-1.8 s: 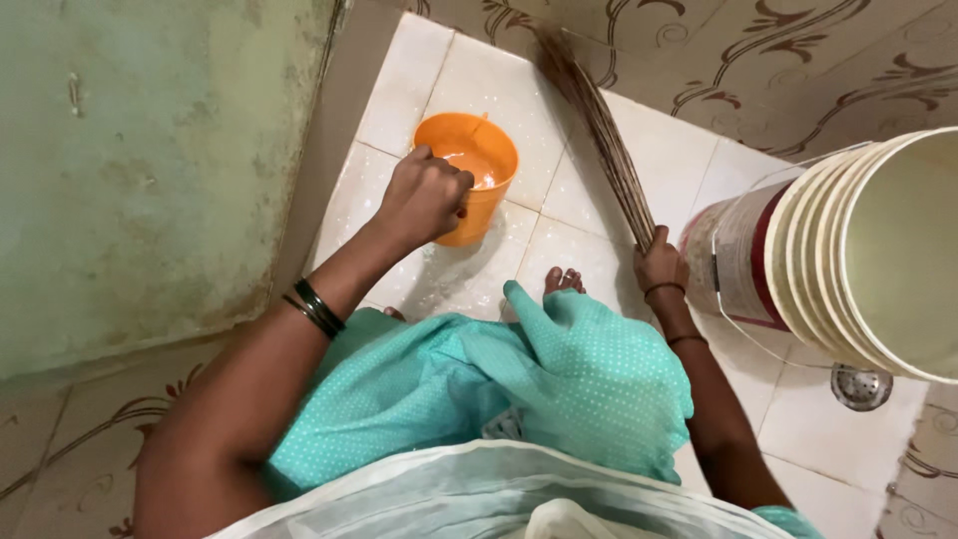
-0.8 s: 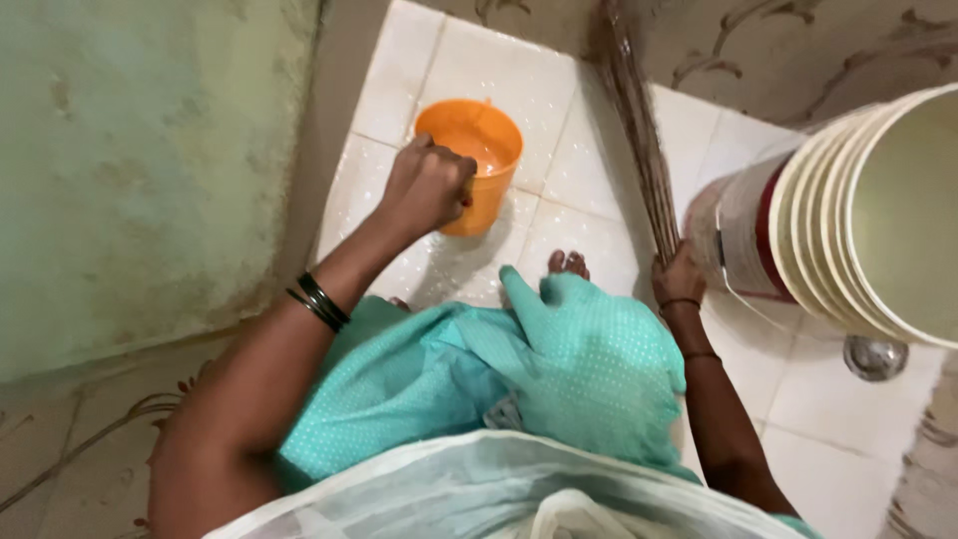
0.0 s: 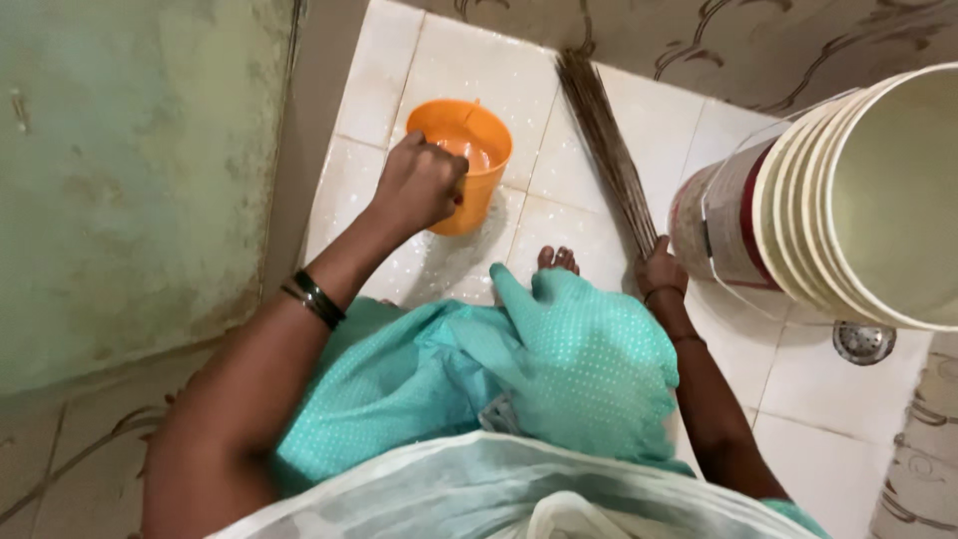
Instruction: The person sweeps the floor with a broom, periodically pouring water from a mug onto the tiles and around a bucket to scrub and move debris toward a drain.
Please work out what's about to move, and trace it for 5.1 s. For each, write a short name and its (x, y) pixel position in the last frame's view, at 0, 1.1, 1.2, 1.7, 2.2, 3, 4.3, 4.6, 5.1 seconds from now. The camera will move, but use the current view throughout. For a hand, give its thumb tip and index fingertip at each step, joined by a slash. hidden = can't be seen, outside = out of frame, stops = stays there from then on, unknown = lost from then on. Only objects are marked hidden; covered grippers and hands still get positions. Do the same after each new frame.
orange plastic mug: (460, 160) (467, 164) (468, 163) (441, 178) (370, 156) (398, 132) (344, 249) (288, 257) (283, 225)
stick broom with blue handle: (624, 186) (640, 211) (654, 215) (549, 179) (549, 151) (598, 140) (466, 152) (429, 121) (399, 167)
left hand: (453, 192)/(450, 186) (456, 194)/(452, 188) (456, 194)/(452, 188) (435, 208)/(431, 201) (369, 196)/(368, 199) (408, 130)/(392, 119) (364, 266)/(358, 264) (318, 279)/(308, 278) (300, 252)/(289, 248)
right hand: (641, 252)/(663, 242) (632, 289)/(658, 278) (637, 295)/(664, 286) (588, 232)/(596, 215) (586, 204)/(598, 186) (606, 181)/(607, 159) (485, 202)/(485, 153) (426, 167)/(437, 119) (399, 199)/(407, 186)

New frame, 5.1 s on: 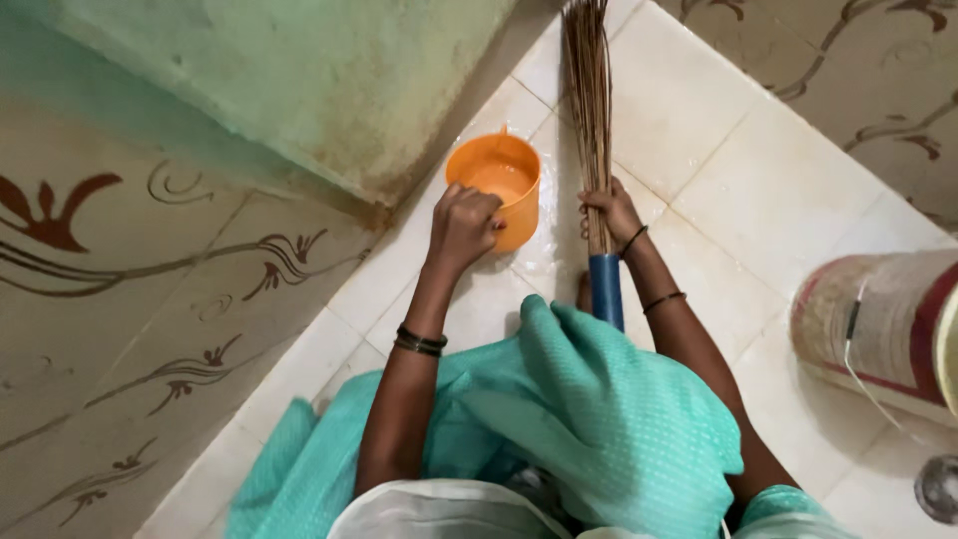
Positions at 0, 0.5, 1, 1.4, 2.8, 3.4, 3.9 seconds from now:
orange plastic mug: (495, 189) (486, 199) (460, 217) (470, 227) (463, 236) (473, 238) (473, 245)
stick broom with blue handle: (594, 165) (623, 169) (530, 141) (527, 127) (515, 200) (527, 210) (540, 215)
left hand: (499, 218)/(494, 212) (487, 217)/(482, 212) (471, 252)/(468, 250) (481, 267)/(481, 267) (474, 274)/(474, 272) (484, 277)/(485, 276) (485, 280)/(486, 279)
right hand: (583, 195)/(591, 185) (603, 193)/(594, 198) (511, 176)/(524, 171) (512, 158)/(521, 157) (504, 232)/(508, 232) (515, 247)/(517, 249) (521, 264)/(531, 257)

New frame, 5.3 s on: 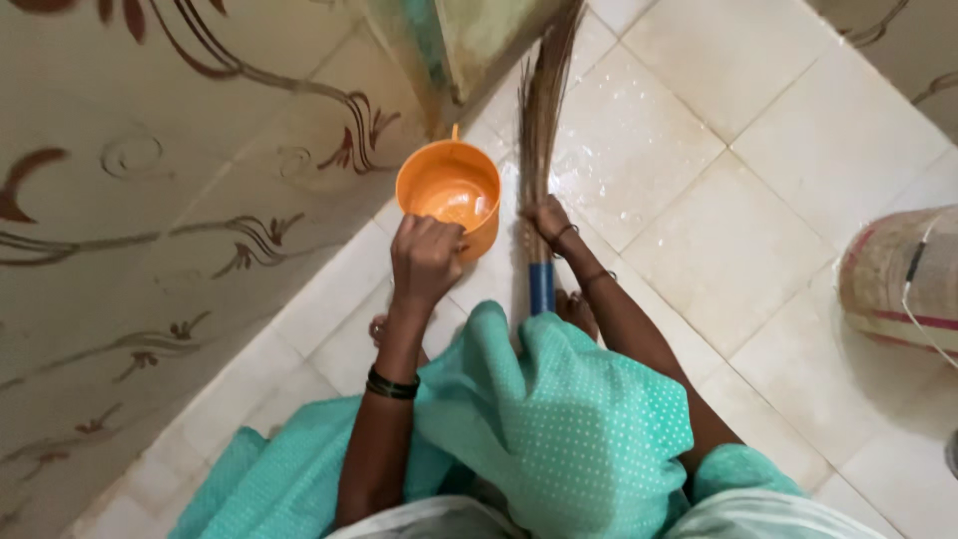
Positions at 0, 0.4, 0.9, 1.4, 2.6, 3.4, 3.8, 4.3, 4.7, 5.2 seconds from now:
orange plastic mug: (449, 198) (450, 194) (445, 176) (447, 170) (455, 168) (488, 157) (486, 92) (545, 96) outside (514, 170)
stick broom with blue handle: (536, 162) (543, 125) (540, 65) (570, 34) (586, 235) (655, 199) (675, 216) (670, 228) (668, 257) (645, 271)
left hand: (457, 233)/(457, 234) (455, 233)/(455, 233) (454, 217)/(452, 216) (456, 210)/(454, 209) (466, 206)/(462, 207) (504, 130)/(498, 115) (493, 132)/(489, 129) (558, 39)/(552, 40) (580, 34)/(579, 25) (546, 126)/(546, 121)
right hand: (520, 208)/(530, 204) (525, 168)/(532, 167) (530, 114)/(537, 113) (551, 70)/(551, 81) (643, 263)/(640, 245) (662, 259)/(681, 247) (673, 301)/(694, 292) (676, 314)/(695, 301) (666, 348)/(689, 337) (662, 355)/(683, 339)

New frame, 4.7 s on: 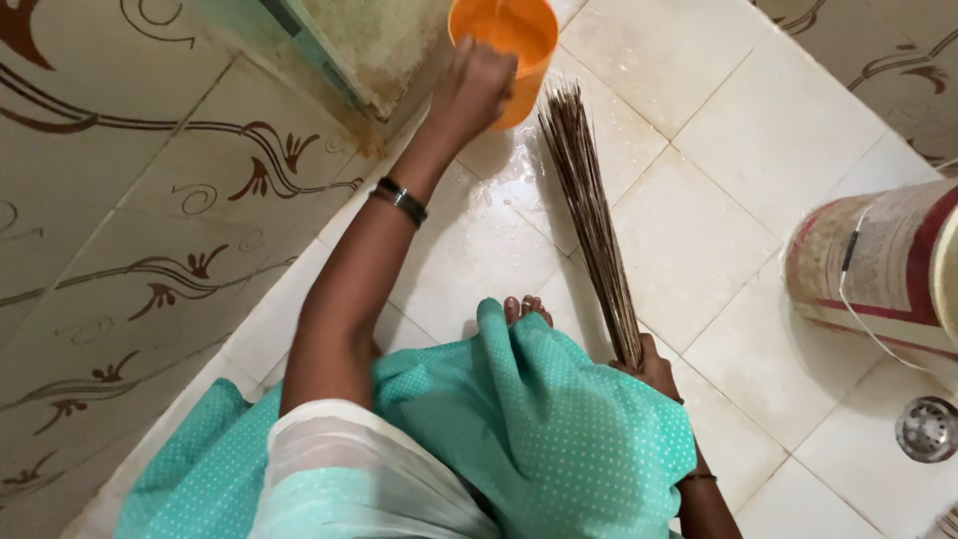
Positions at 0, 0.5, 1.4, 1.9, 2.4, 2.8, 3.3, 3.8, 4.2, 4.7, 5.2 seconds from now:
orange plastic mug: (506, 51) (460, 205) (480, 205) (462, 214) (456, 213) (453, 215) (456, 216) (467, 220) (477, 220) (476, 221) (506, 209)
stick broom with blue handle: (606, 277) (590, 289) (607, 241) (620, 236) (613, 187) (628, 142) (587, 186) (602, 224) (726, 254) (561, 220) (562, 315)
left hand: (504, 87)/(501, 79) (485, 164)/(486, 159) (488, 219)/(486, 219) (468, 232)/(467, 230) (464, 230)/(464, 232) (465, 234)/(462, 239) (469, 236)/(466, 238) (481, 238)/(479, 237) (482, 240)/(481, 240) (478, 248)/(475, 244) (503, 228)/(501, 224)
right hand: (610, 362)/(630, 349) (609, 367)/(628, 350) (633, 290)/(644, 273) (641, 286)/(651, 271) (627, 246)/(636, 228) (639, 210)/(650, 187) (643, 230)/(642, 211) (637, 269)/(648, 243) (681, 288)/(704, 294) (585, 281)/(598, 264) (545, 392)/(567, 386)

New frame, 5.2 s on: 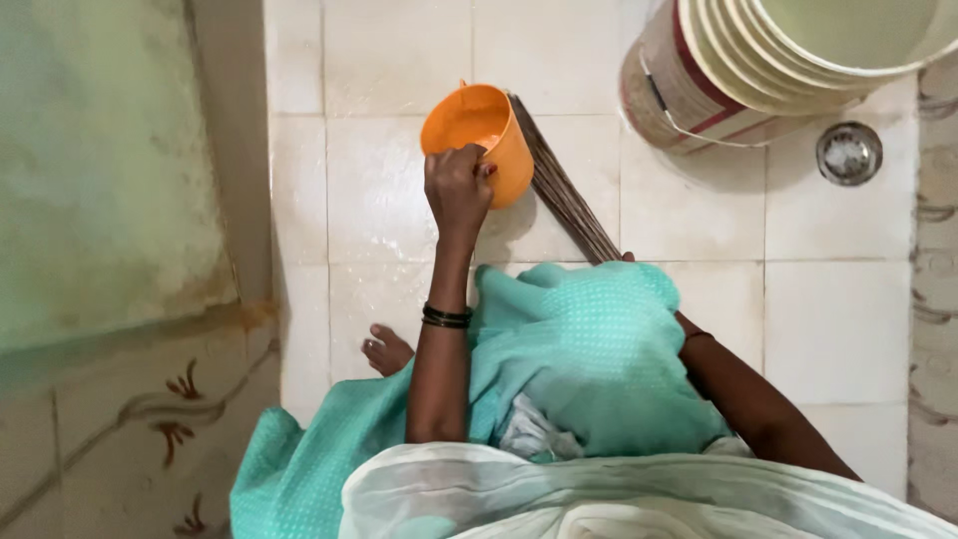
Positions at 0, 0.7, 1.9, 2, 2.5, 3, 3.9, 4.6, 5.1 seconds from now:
orange plastic mug: (477, 142) (538, 188) (578, 250) (580, 255) (577, 257) (570, 257) (576, 260) (635, 301) (736, 135)
stick broom with blue handle: (581, 222) (615, 324) (642, 357) (693, 353) (708, 344) (693, 319) (694, 338) (655, 342) (666, 361)
left hand: (485, 161)/(482, 157) (540, 207)/(535, 200) (571, 263)/(572, 262) (572, 264)/(574, 265) (570, 271)/(571, 272) (564, 274)/(564, 274) (567, 279)/(571, 280) (603, 333)/(611, 337) (705, 164)/(719, 172)
right hand: (610, 294)/(625, 277) (625, 396)/(642, 385) (652, 420)/(666, 417) (666, 406)/(683, 408) (666, 378)/(692, 373) (658, 360)/(679, 350) (664, 381)/(682, 375) (612, 407)/(633, 403) (608, 442)/(629, 440)

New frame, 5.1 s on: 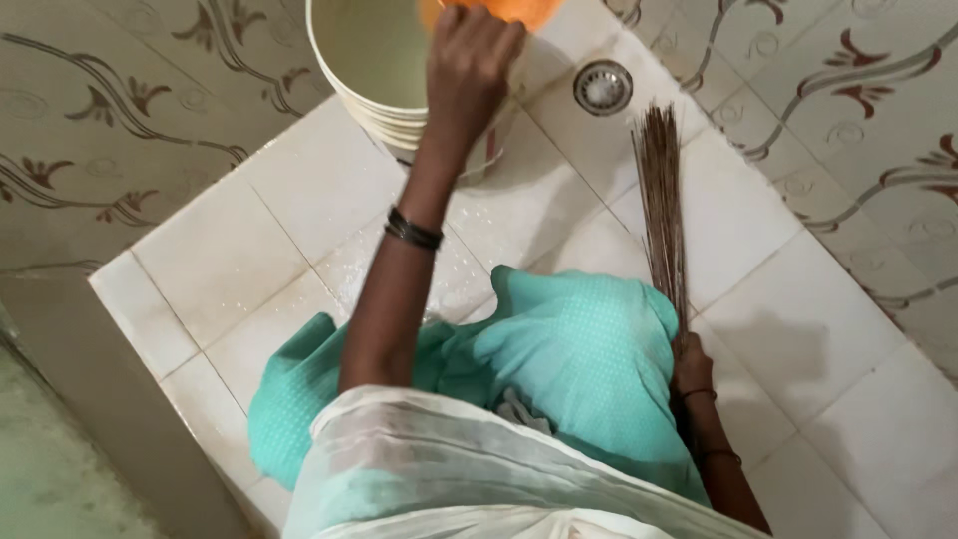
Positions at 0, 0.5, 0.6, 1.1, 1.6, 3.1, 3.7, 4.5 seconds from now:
orange plastic mug: (501, 9) (395, 13) (394, 9) (536, 13) (673, 39) (529, 161) (518, 156) (516, 153)
stick broom with blue handle: (666, 262) (740, 232) (760, 237) (699, 238) (721, 203) (687, 176) (684, 170) (692, 199)
left hand: (500, 41)/(511, 40) (486, 46)/(486, 33) (479, 23)/(472, 30) outside (662, 30)/outside (524, 204)/(539, 187) (514, 198)/(529, 180) (509, 194)/(525, 177)
right hand: (654, 360)/(675, 352) (703, 362)/(727, 360) (711, 368)/(735, 366) (685, 350)/(708, 344) (712, 258)/(744, 253) (695, 229)/(712, 225) (685, 224)/(712, 213) (693, 249)/(714, 244)

